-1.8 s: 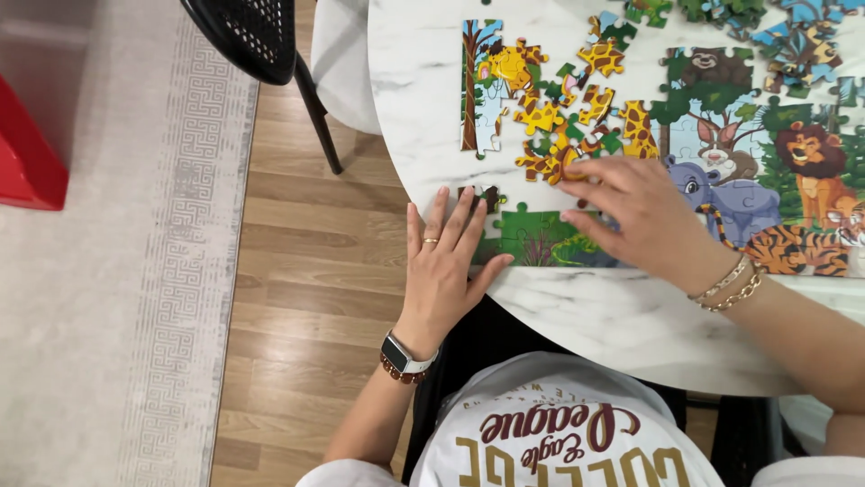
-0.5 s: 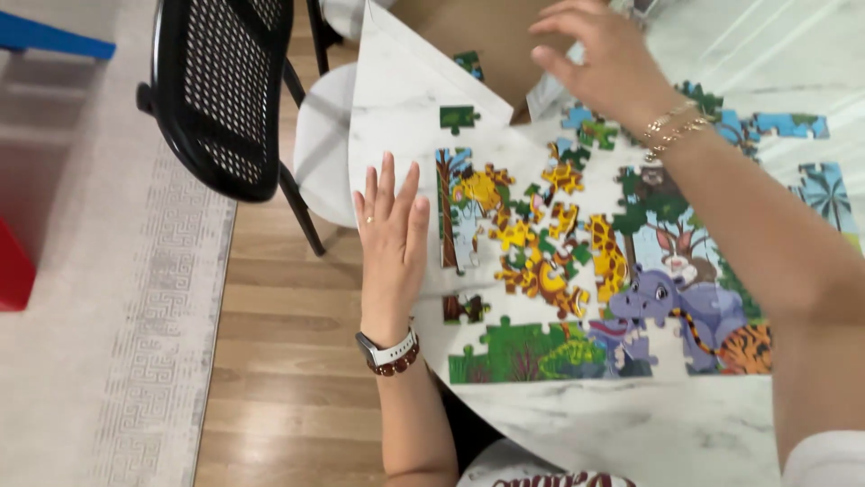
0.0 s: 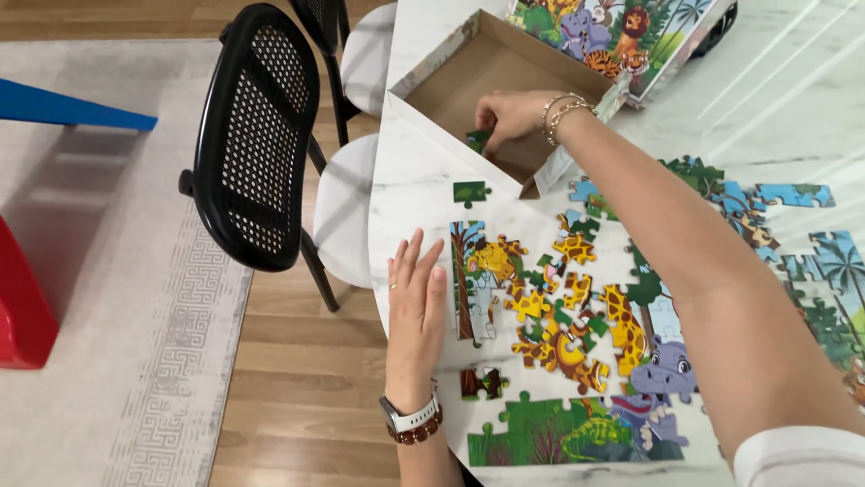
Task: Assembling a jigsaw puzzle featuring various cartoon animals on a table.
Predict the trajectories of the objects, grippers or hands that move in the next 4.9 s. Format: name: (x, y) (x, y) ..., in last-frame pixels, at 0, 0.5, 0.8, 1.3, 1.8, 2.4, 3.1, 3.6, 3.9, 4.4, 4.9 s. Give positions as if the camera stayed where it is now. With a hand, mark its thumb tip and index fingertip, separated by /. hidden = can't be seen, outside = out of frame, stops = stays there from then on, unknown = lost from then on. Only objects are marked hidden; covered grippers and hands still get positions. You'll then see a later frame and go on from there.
green and blue foliage puzzle piece: (477, 139) (518, 152) (584, 252) (667, 406) (634, 342) (474, 200) (470, 201) (471, 203) (472, 205) stops
left hand: (439, 270)/(441, 242) (445, 281)/(451, 256) (468, 314)/(468, 283) (639, 411)/(631, 401) (590, 381)/(581, 361) (518, 319)/(490, 277) (452, 193)/(463, 169) (451, 201)/(464, 175) (455, 201)/(465, 181) (452, 201)/(466, 175) (448, 204)/(465, 177)
right hand: (487, 155)/(484, 127) (538, 141)/(529, 129) (615, 241)/(595, 225) (676, 382)/(660, 356) (646, 339)/(638, 325) (476, 200)/(471, 188) (480, 205)/(486, 188) (481, 203)/(484, 192) (485, 202)/(488, 191) (487, 207)/(480, 195) (491, 218)/(476, 204)

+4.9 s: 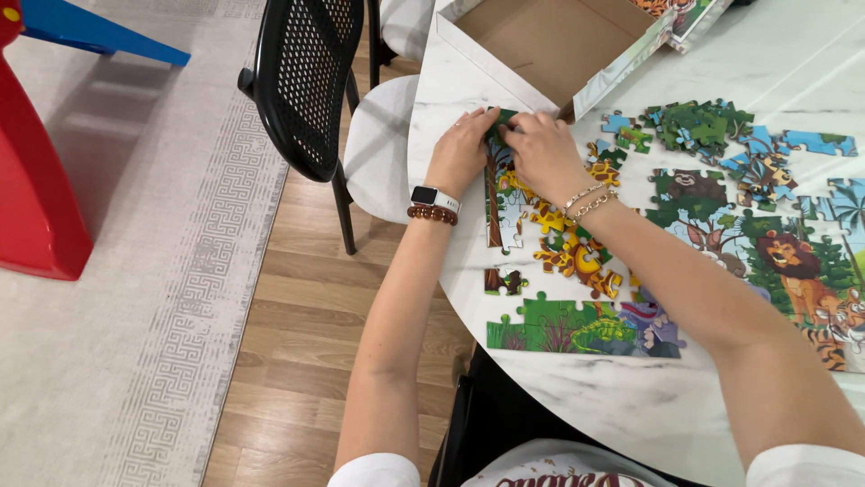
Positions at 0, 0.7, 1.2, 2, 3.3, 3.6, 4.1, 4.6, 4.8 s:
left hand: (478, 136)/(496, 110) (482, 149)/(488, 138) (479, 152)/(488, 138) (485, 147)/(488, 132) (492, 147)/(501, 123) (496, 148)/(504, 116) (497, 148)/(501, 131) stops
right hand: (518, 149)/(505, 136) (520, 162)/(507, 136) (518, 159)/(509, 134) (512, 160)/(511, 135) (515, 168)/(515, 138) stops

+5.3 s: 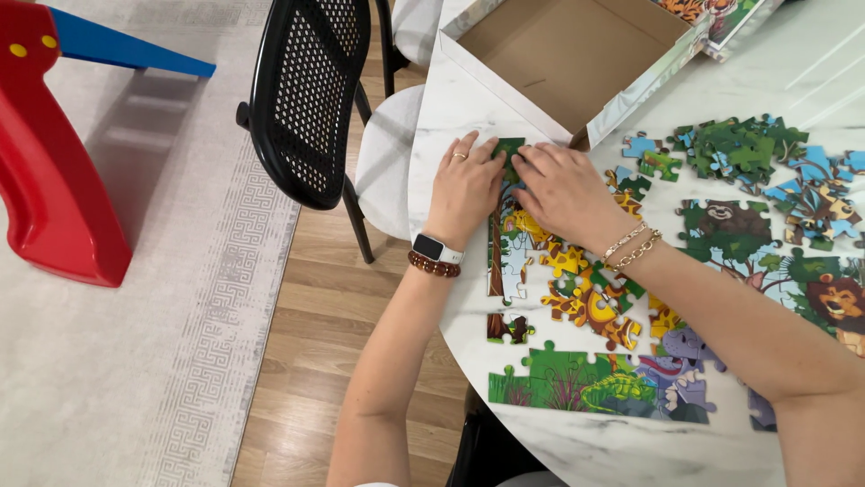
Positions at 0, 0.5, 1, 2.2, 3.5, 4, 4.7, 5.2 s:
yellow giraffe puzzle piece: (564, 260) (564, 260) (564, 260) (564, 260) (553, 251) (563, 266) (489, 226) (483, 223)
left hand: (497, 170)/(502, 154) (494, 169)/(499, 152) (493, 167)/(501, 156) (535, 232)/(512, 184) (499, 262)/(498, 216) (553, 279)/(538, 254) (471, 237)/(480, 230) (465, 232)/(476, 226)
right hand: (517, 194)/(518, 158) (517, 195)/(518, 154) (516, 196)/(517, 157) (846, 367)/(831, 319) (553, 263)/(569, 234) (591, 263)/(592, 245) (559, 326)/(570, 282) (568, 318)/(577, 280)

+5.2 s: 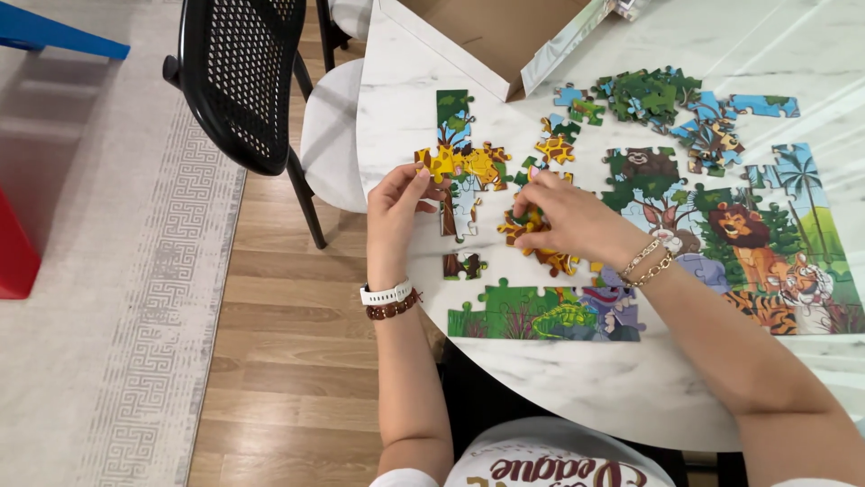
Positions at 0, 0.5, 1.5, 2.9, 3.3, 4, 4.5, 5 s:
yellow giraffe puzzle piece: (439, 162) (437, 159) (456, 175) (497, 200) (557, 155) stops
green and spotted yellow puzzle piece: (519, 226) (519, 211) (566, 194) stops
orange and yellow animal puzzle piece: (552, 244) (552, 244) (552, 244) (552, 244) (552, 244) (552, 244) (559, 239) (527, 252)
left hand: (423, 172)/(433, 168) (421, 168)/(431, 167) (440, 185)/(449, 181) (465, 221)/(472, 193) (465, 218)/(471, 195) (469, 221)/(468, 185) stops
right hand: (517, 249)/(524, 215) (522, 226)/(526, 198) (564, 181)/(562, 164) (512, 199)/(511, 189) (576, 155)/(568, 138) (565, 282)/(589, 253) (572, 256)/(592, 237) (603, 212)/(588, 205)

